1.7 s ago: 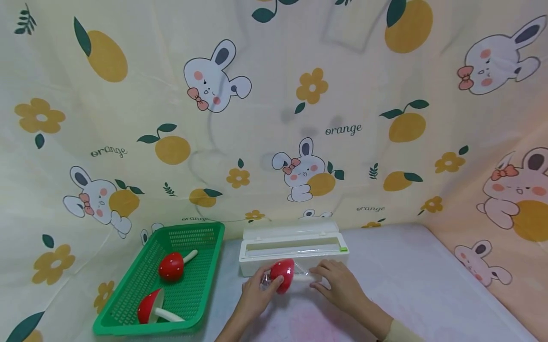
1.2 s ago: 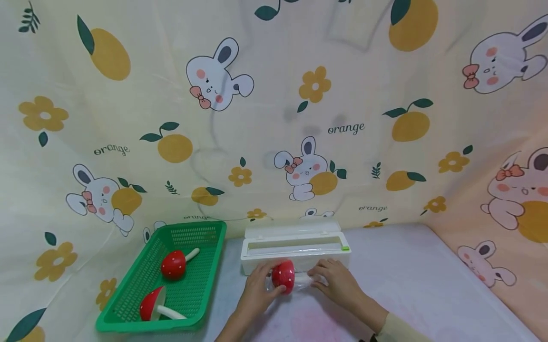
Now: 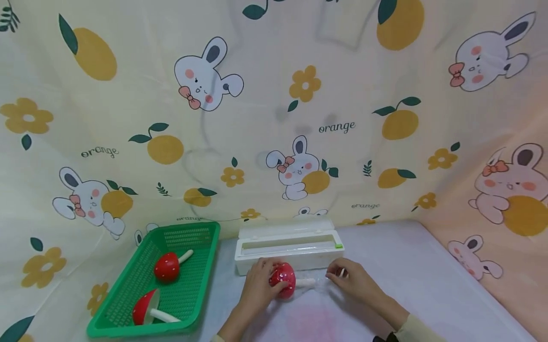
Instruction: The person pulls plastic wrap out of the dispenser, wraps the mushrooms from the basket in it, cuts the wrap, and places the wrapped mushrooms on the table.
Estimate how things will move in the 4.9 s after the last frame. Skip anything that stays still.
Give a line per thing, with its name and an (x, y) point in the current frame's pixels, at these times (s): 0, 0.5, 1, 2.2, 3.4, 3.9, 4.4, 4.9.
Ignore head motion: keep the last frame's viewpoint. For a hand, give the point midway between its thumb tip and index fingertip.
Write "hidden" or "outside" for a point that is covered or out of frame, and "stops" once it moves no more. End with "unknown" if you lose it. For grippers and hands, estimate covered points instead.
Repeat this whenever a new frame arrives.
small green slide cutter: (338, 246) (338, 246) (338, 246) (339, 247) (327, 248) (301, 251) (286, 252) (260, 254)
left hand: (291, 274) (301, 256) (316, 245) (341, 246) (328, 249) (303, 251) (288, 253) (265, 255)
right hand: (332, 274) (344, 253) (339, 244) stops

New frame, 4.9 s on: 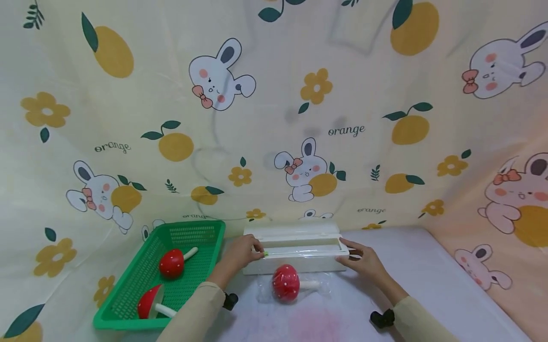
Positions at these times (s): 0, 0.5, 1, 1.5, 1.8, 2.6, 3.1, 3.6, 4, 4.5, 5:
small green slide cutter: (265, 255) (251, 255) (248, 256) (245, 255) hidden hidden (243, 254) stops
left hand: (269, 255) (253, 256) (250, 257) (249, 253) (263, 258) (267, 264) (277, 283) (279, 280) (279, 285) (278, 276) (278, 270)
right hand: (344, 248) (343, 248) (343, 248) (344, 247) (343, 248) (339, 260) (330, 286) (323, 294) (312, 286) (308, 291) (314, 283)

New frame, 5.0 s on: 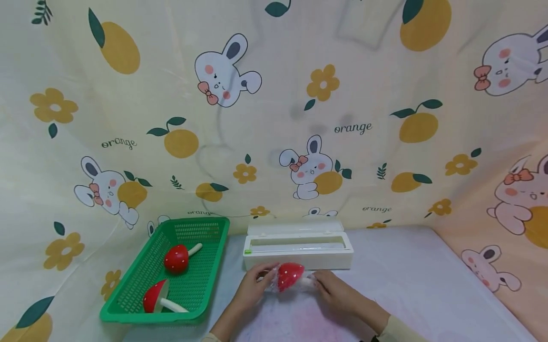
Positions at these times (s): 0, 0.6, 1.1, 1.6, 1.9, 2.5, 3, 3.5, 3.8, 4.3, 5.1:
left hand: (282, 268) (281, 274) (280, 267) (283, 263) (287, 267) (282, 268) (284, 264) (289, 270) (287, 270) (291, 271) (296, 271)

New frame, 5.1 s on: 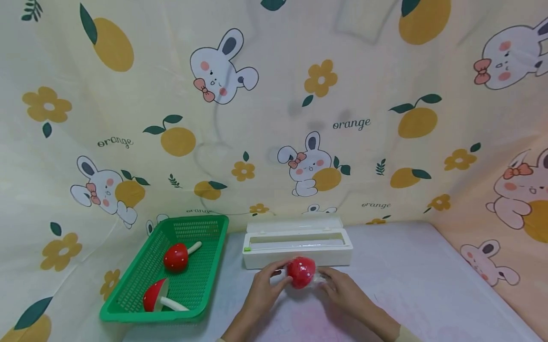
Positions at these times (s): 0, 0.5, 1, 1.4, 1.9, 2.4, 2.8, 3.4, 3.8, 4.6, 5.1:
red toy mushroom in plastic wrap: (303, 273) (335, 249) (367, 236) (373, 236) (369, 236) (370, 238) (370, 239) (374, 240) stops
left hand: (295, 268) (273, 254) (263, 248) (261, 249) (261, 247) (260, 243) stops
right hand: (321, 278) (352, 257) (380, 244) (387, 243) (383, 243) (381, 249) (383, 245) (349, 235) (338, 238) stops

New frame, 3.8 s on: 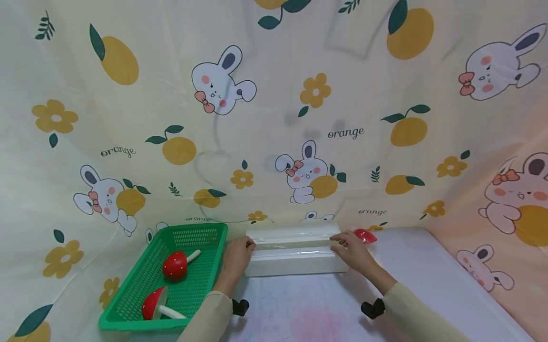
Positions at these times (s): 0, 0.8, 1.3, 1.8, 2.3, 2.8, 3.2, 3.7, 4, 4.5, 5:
sheet of clear plastic wrap: (295, 246) (292, 246) (293, 245) (294, 242) (294, 239) (294, 235) (294, 231) (294, 228) (295, 225) (294, 221) (294, 216)
left hand: (260, 246) (260, 247) (260, 246) (261, 237) (260, 229) (259, 222) (258, 216) (257, 207) (256, 202) (254, 194) (251, 185)
right hand: (335, 244) (334, 243) (335, 240) (337, 234) (338, 227) (340, 219) (340, 214) (342, 206) (342, 201) (343, 190) (343, 180)

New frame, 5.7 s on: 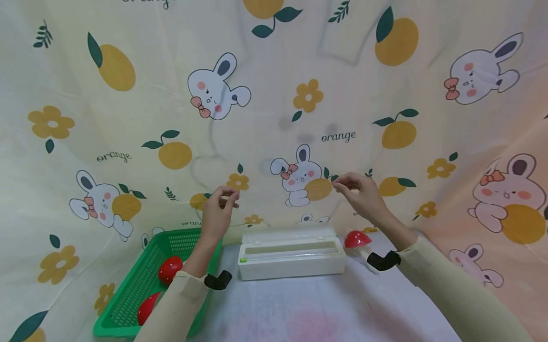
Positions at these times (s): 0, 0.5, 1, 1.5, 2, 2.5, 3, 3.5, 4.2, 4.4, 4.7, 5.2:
sheet of clear plastic wrap: (289, 219) (289, 228) (291, 239) (295, 253) (299, 270) (297, 290) (298, 300) stops
left hand: (243, 194) (241, 211) (243, 236) (250, 263) (255, 291) (256, 317) (257, 340) outside outside (253, 329) (231, 294) (196, 258)
right hand: (339, 185) (344, 200) (352, 219) (360, 242) (365, 272) (360, 306) (359, 329) (358, 340) (355, 340) stops

